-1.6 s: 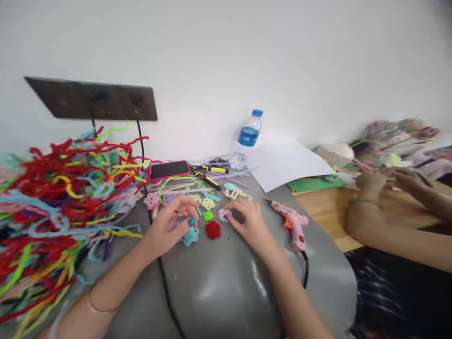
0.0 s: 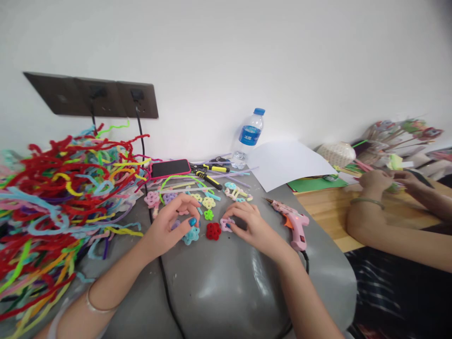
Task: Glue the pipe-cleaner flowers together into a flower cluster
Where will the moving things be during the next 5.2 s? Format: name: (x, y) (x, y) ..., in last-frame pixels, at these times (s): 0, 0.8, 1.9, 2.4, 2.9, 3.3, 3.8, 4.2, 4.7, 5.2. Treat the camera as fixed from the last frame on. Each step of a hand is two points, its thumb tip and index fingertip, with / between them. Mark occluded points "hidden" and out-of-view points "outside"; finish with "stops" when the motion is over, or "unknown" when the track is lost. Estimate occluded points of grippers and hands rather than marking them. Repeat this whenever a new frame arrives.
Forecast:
pink hot glue gun: (293, 218) (293, 218) (293, 218) (293, 218) (293, 218) (293, 218) (295, 219) (301, 223) (306, 240) (293, 244)
light blue pipe-cleaner flower: (191, 234) (191, 234) (204, 223) (209, 234) (206, 224) (204, 225) (206, 224) (209, 225) stops
light blue pipe-cleaner flower: hidden hidden hidden (219, 230) (236, 228) (246, 233) (252, 230) stops
left hand: (194, 217)/(198, 208) (190, 213)/(193, 211) (202, 225)/(204, 209) (210, 233)/(210, 217) (207, 222)/(208, 209) (207, 222)/(207, 213) (209, 220)/(203, 216) (211, 225)/(206, 216) stops
right hand: (229, 221)/(224, 222) (228, 220)/(223, 223) (244, 218)/(234, 209) (223, 225)/(218, 227) (239, 226)/(234, 222) (249, 231)/(247, 224) (295, 224)/(305, 231) (294, 232)/(295, 237) (303, 250)/(296, 268) (288, 252)/(302, 292)

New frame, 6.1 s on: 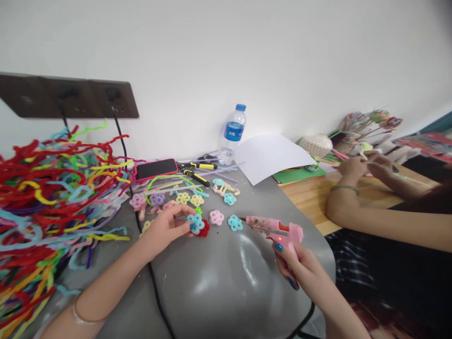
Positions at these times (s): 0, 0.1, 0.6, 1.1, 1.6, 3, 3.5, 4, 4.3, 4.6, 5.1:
pink hot glue gun: (279, 233) (277, 233) (279, 233) (275, 236) (293, 230) (278, 208) stops
light blue pipe-cleaner flower: (196, 223) (196, 223) (196, 223) (196, 224) (196, 224) (204, 234) (208, 248) (220, 267) (247, 222) (239, 222) (238, 222)
left hand: (198, 224)/(195, 217) (198, 225)/(195, 217) (197, 224)/(196, 217) (197, 225)/(196, 217) (198, 224)/(196, 216) (196, 234)/(199, 245) (199, 255)/(202, 263) (203, 275)/(218, 285) (196, 245)/(207, 253) (195, 239)/(206, 245) (195, 238)/(207, 243)
right hand: (274, 241)/(290, 276) (273, 242)/(289, 276) (275, 244)/(291, 277) (270, 248)/(288, 279) (291, 241)/(276, 253) (256, 231)/(251, 226) (213, 251)/(213, 246) (221, 271)/(227, 264) (252, 228)/(250, 222) (244, 223)/(240, 217) (246, 221)/(241, 217)

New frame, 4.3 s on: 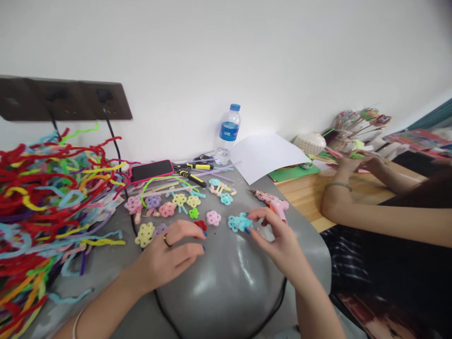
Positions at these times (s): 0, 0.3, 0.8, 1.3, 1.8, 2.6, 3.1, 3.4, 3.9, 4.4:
light blue pipe-cleaner flower: (243, 222) (235, 222) (235, 222) (231, 225) (231, 227) (231, 227) (230, 227) (230, 221) (229, 212) (229, 214)
purple pipe-cleaner flower: (161, 231) (161, 231) (161, 231) (161, 231) (161, 231) (161, 231) (161, 231) (161, 231) (161, 234) (179, 238)
left hand: (192, 247)/(203, 255) (191, 241)/(202, 247) (191, 240)/(203, 245) (191, 240)/(203, 243) (190, 239)/(203, 242) (190, 238)/(203, 243) (168, 214)/(177, 215) (151, 201)/(158, 197) (163, 238)/(168, 226) (178, 235)/(177, 238)
right hand: (248, 228)/(246, 222) (240, 223)/(236, 218) (242, 221)/(238, 217) (235, 221)/(233, 225) (233, 221)/(232, 226) (236, 223)/(236, 227) (235, 226)/(234, 230) (236, 219)/(235, 223) (239, 209)/(237, 211) (241, 225)/(234, 227)

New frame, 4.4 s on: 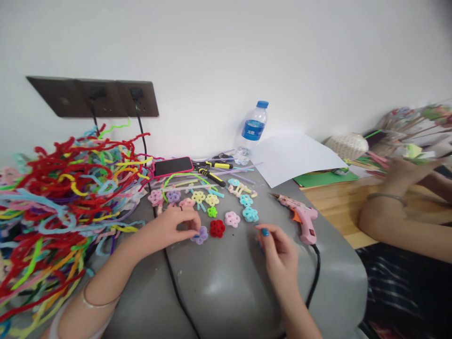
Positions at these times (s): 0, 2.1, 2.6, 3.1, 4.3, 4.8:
pink hot glue gun: (302, 215) (309, 219) (319, 221) stops
purple pipe-cleaner flower: hidden (210, 246) (212, 248) (212, 248) (211, 240) (214, 232)
left hand: (197, 231)/(196, 234) (193, 222)/(193, 226) (204, 244)/(211, 250) (202, 246)/(208, 249) (203, 235)/(206, 235) (198, 225)/(201, 231)
right hand: (263, 229)/(255, 230) (308, 229)/(309, 238) (317, 234)/(317, 241) (316, 235)/(315, 241) (315, 234)/(311, 239) (312, 234)/(310, 236)

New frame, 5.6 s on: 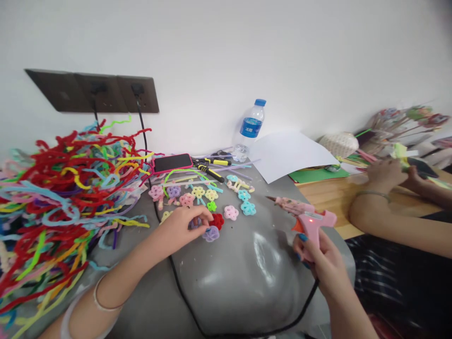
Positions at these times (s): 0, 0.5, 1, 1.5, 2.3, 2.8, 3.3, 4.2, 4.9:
pink hot glue gun: (308, 218) (259, 246) (250, 249) (252, 249) (248, 252) (308, 214) hidden hidden (297, 214)
purple pipe-cleaner flower: (196, 222) hidden hidden hidden hidden hidden (194, 221) (201, 216) (207, 216)
left hand: (206, 225)/(212, 223) (202, 229)/(204, 229) (202, 228)/(204, 230) (203, 227)/(204, 229) (202, 227)/(203, 228) (201, 226)/(202, 226) (189, 221)/(194, 215) (196, 215)/(200, 211) (200, 212)/(200, 206)
right hand: (299, 232)/(297, 236) (261, 261)/(251, 270) (247, 266)/(258, 285) (251, 267)/(258, 284) (250, 268)/(247, 274) (309, 219)/(292, 232) unknown

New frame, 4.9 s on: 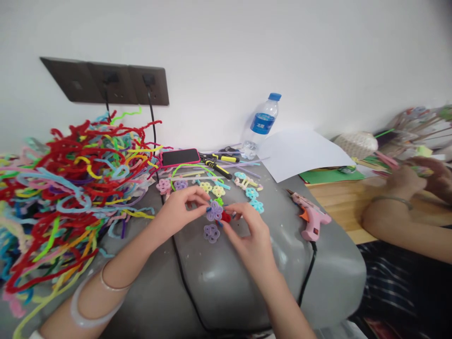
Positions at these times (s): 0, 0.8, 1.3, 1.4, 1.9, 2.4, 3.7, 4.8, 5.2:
purple pipe-cleaner flower: (215, 211) (218, 216) (218, 214) (219, 215) (220, 219) (223, 215) (214, 237) stops
left hand: (208, 207)/(208, 201) (211, 211)/(212, 215) (210, 209)/(209, 215) (211, 210)/(210, 215) (216, 217)/(210, 224) (214, 217)/(209, 220) (204, 210)/(203, 215) (208, 228)/(206, 229) (210, 230)/(208, 231)
right hand: (224, 219)/(223, 212) (230, 215)/(225, 215) (229, 215)/(225, 210) (228, 214)/(224, 208) (223, 212)/(224, 215) (233, 212)/(230, 206) (219, 236)/(225, 247) (222, 238)/(225, 243) (223, 239)/(226, 243)

